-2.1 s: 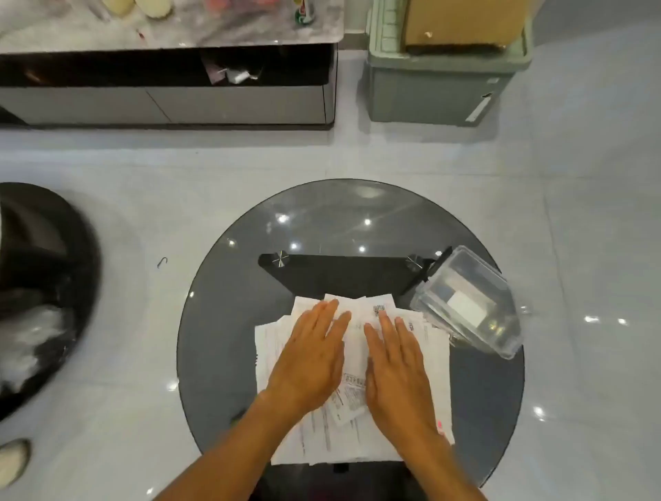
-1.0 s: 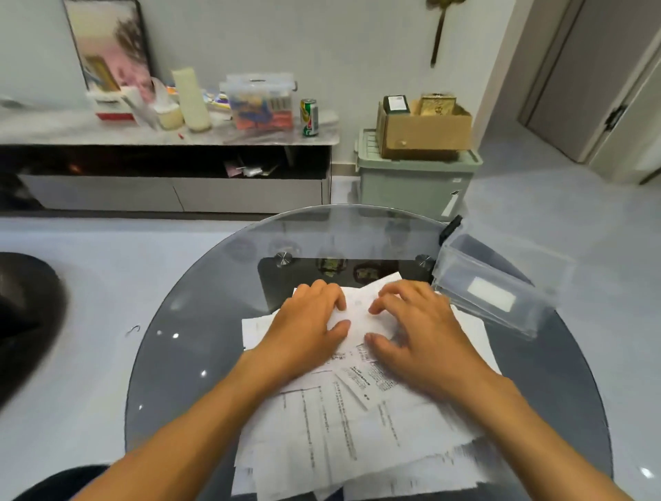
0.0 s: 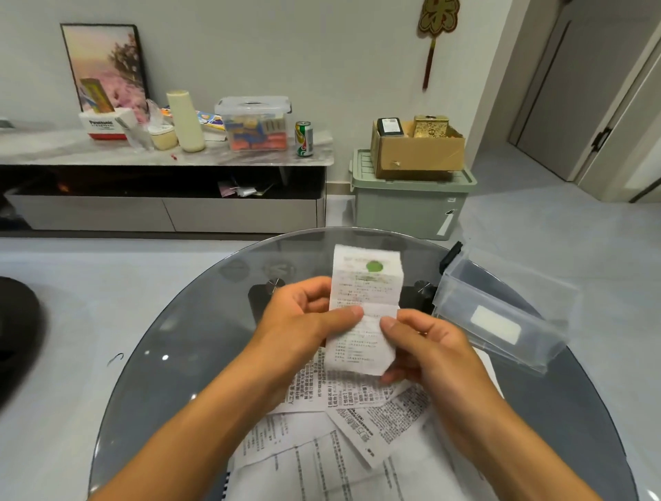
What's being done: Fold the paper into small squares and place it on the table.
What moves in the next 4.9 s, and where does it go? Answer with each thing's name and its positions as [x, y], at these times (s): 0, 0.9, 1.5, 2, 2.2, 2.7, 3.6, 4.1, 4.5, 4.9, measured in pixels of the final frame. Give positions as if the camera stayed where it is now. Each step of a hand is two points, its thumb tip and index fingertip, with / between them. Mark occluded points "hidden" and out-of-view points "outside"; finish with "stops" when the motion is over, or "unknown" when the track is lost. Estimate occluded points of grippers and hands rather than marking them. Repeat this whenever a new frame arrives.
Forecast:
small leaflet with green logo: [364, 308] [371, 328] [342, 311] [262, 307] [265, 305] [250, 300] stops
leaflet with two QR codes: [336, 390] [336, 390] [336, 390] [322, 365] [326, 353] [367, 313] [354, 318] [360, 321] [380, 327] [379, 332]
left hand: [359, 316]/[364, 297] [354, 330]/[356, 300] [335, 325]/[336, 295] [249, 306]/[256, 303] [252, 298]/[261, 302] [354, 311]/[351, 282] [336, 287]/[341, 282] [338, 288]/[332, 271] [370, 315]/[382, 314] [349, 323]/[367, 321]
right hand: [379, 323]/[363, 323] [387, 326]/[382, 319] [380, 323]/[383, 300] [338, 401]/[329, 376] [353, 361]/[349, 367] [409, 302]/[406, 295] [390, 322]/[385, 313] [381, 326]/[368, 331] [383, 318]/[381, 319] [392, 331]/[379, 328]

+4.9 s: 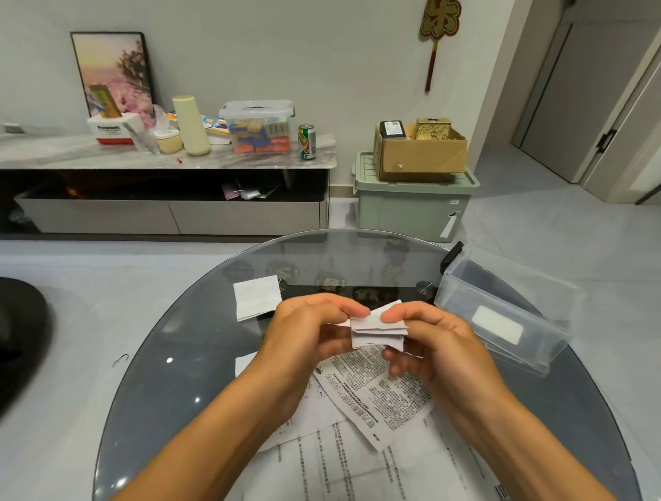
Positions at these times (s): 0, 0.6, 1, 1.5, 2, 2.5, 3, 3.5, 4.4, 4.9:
leaflet with two QR codes: [378, 329] [385, 330] [347, 298] [306, 288] stops
small densely printed leaflet: [376, 395] [376, 395] [376, 395] [376, 395] [351, 386] [395, 349] [381, 321] [373, 331] [375, 352] [374, 335]
left hand: [350, 321]/[367, 319] [372, 325]/[365, 320] [327, 310]/[342, 304] [304, 297]/[314, 298] [332, 303]/[339, 304] [355, 327]/[351, 290] [361, 303]/[369, 318] [355, 326]/[366, 317] [349, 329]/[366, 321] [368, 338]/[370, 320]
right hand: [392, 329]/[379, 326] [388, 310]/[387, 323] [400, 306]/[395, 309] [359, 438]/[343, 365] [362, 387]/[369, 382] [415, 293]/[375, 305] [393, 320]/[395, 299] [384, 327]/[376, 315] [397, 335]/[382, 334] [381, 338]/[375, 319]

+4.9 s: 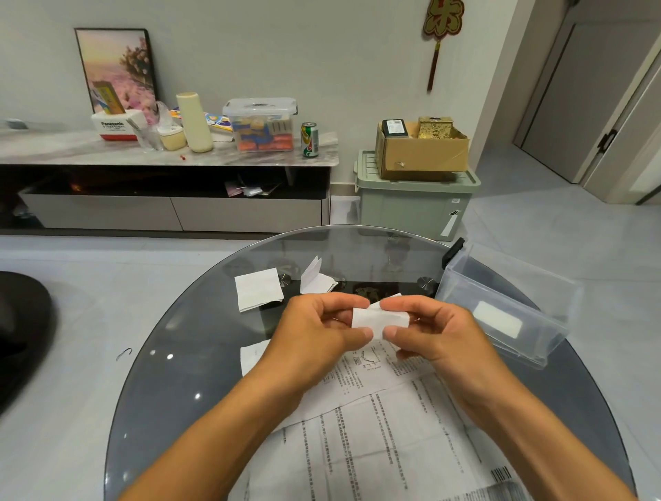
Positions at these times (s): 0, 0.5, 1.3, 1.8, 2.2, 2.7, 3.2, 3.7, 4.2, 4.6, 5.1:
small densely printed leaflet: [379, 322] [290, 296] hidden hidden hidden hidden [278, 292] stops
leaflet with chemical diagram: [351, 374] [351, 374] [389, 291] [373, 305] [373, 310] [379, 317] [370, 320] [390, 325] [371, 328] [381, 320] [383, 327]
left hand: [372, 329]/[373, 311] [273, 300]/[269, 285] [337, 250]/[327, 249] [349, 314]/[347, 266] [343, 276]/[343, 279] [327, 301]/[349, 296] [361, 283]/[366, 300] [396, 318]/[380, 287] [365, 327]/[366, 299] [368, 328]/[370, 310] [376, 318]/[377, 327]
right hand: [384, 329]/[378, 311] [360, 359]/[356, 331] [410, 297]/[389, 298] [409, 310]/[419, 267] [402, 309]/[396, 291] [421, 311]/[403, 307] [391, 323]/[395, 299] [390, 331]/[391, 313] [387, 317]/[377, 319] [401, 311]/[384, 307] [393, 303]/[386, 331]

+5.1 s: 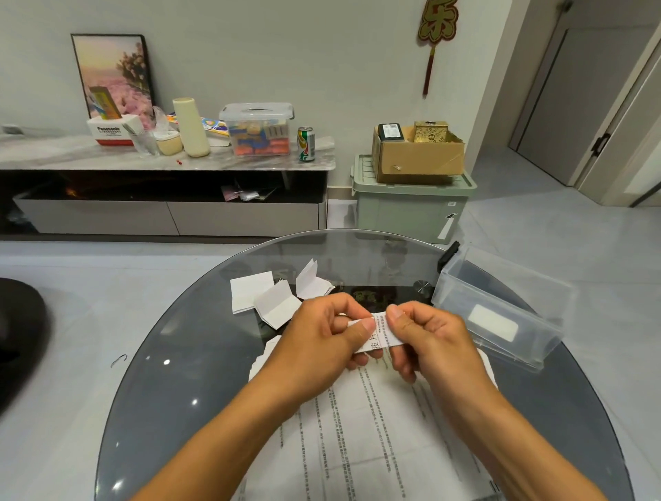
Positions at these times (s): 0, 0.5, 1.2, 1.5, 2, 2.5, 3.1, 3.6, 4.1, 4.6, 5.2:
leaflet with chemical diagram: [378, 332] [317, 300] hidden hidden hidden hidden [320, 295] stops
large leaflet with barcode and blue label: [362, 429] [362, 429] [399, 302] [379, 326] [380, 338] [368, 347] [383, 346] [376, 320] [363, 338] [368, 309] [365, 286]
left hand: [372, 322]/[373, 332] [305, 312]/[318, 306] [293, 223]/[341, 267] [336, 302]/[342, 291] [295, 289]/[318, 292] [296, 242]/[338, 254] [363, 333]/[367, 311] [350, 317]/[362, 310] [363, 336]/[377, 324] [344, 315]/[345, 301] [349, 401]/[359, 349]
right hand: [389, 307]/[381, 336] [364, 467]/[337, 374] [439, 278]/[394, 287] [448, 266]/[391, 290] [442, 316]/[421, 299] [400, 333]/[396, 312] [412, 297]/[383, 305] [395, 324]/[399, 301] [370, 327]/[375, 319] [388, 308]/[388, 305] [395, 297]/[400, 310]

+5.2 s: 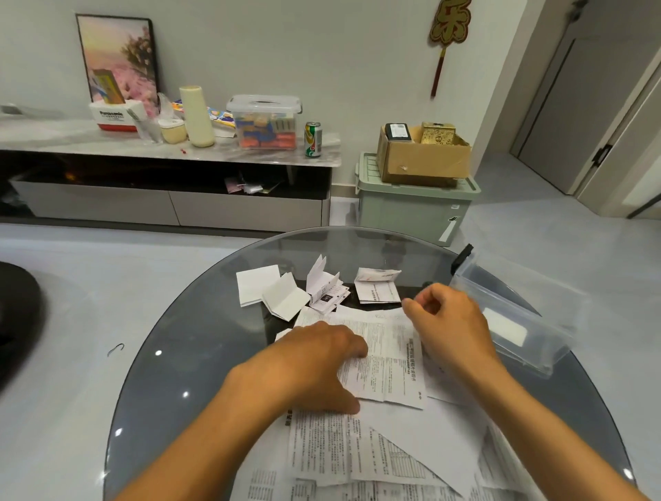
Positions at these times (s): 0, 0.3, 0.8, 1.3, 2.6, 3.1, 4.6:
long leaflet with round blue logo: [372, 364] [381, 346] [371, 307] [398, 314] [392, 329] [273, 316] [256, 320]
leaflet with fine print: hidden hidden hidden [362, 363] [362, 363] [362, 363] [393, 319]
left hand: [362, 398]/[371, 347] [358, 359]/[351, 372] [357, 290]/[369, 278] [340, 299]/[363, 294] [368, 308]/[389, 314] [251, 322]/[270, 318] [359, 310]/[353, 272]
right hand: [409, 297]/[413, 310] [418, 323]/[420, 339] [406, 313]/[396, 304] [429, 317]/[411, 302] [415, 329]/[403, 327] [368, 387]/[355, 342] [417, 320]/[416, 293]

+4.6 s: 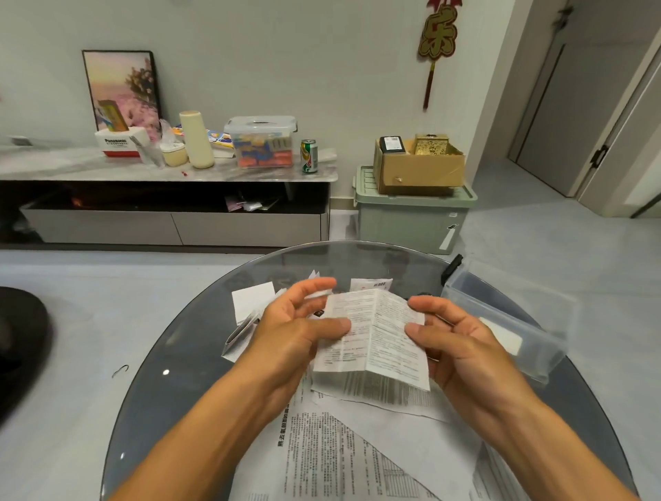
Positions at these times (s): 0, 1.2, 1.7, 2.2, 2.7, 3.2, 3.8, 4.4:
leaflet with fine print: [372, 337] [387, 319] [411, 311] stops
leaflet with blue dot and bold title: [377, 393] [377, 393] [368, 365] [381, 345] [373, 342] [387, 342] [384, 346] [332, 333]
left hand: [348, 326]/[341, 288] [361, 368]/[360, 349] [361, 365]/[358, 369] [378, 331]/[336, 263] [373, 342]/[370, 309] [383, 327]/[392, 321] [366, 352]/[373, 338] [311, 342]/[332, 329]
right hand: [404, 334]/[403, 307] [395, 338]/[389, 312] [378, 365]/[385, 355] [405, 323]/[390, 308] [396, 336]/[396, 310] [386, 337]/[386, 325] [397, 334]/[385, 329] [385, 384]/[364, 362]

